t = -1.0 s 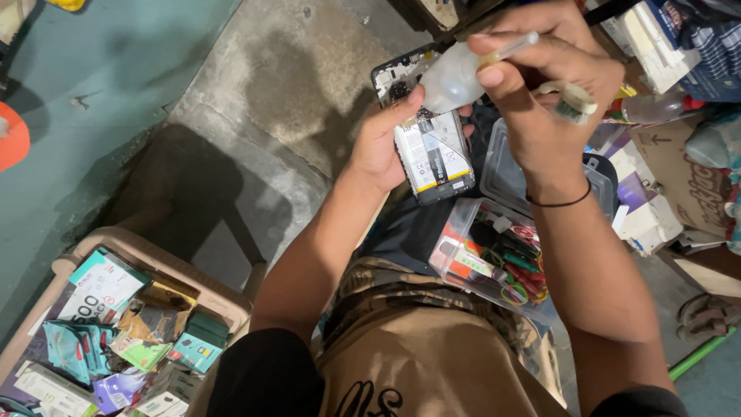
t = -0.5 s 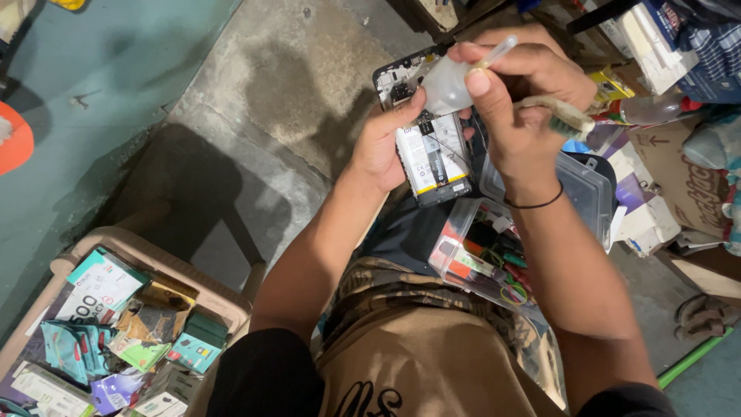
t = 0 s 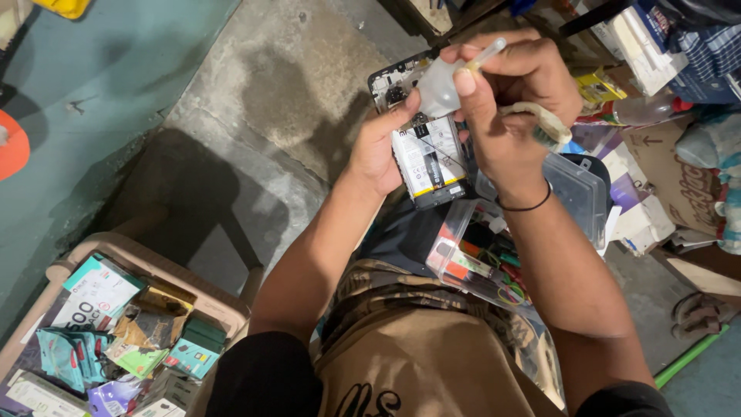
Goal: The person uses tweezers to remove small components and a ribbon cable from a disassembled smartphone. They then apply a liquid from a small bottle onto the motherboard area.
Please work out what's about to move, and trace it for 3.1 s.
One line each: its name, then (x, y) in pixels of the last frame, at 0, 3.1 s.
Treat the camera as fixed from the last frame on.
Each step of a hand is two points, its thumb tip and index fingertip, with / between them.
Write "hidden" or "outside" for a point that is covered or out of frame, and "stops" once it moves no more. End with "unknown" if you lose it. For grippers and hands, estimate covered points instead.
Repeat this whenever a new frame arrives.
disassembled smartphone: (421, 132) (417, 104)
left hand: (421, 69)/(474, 68) (360, 34)/(452, 33)

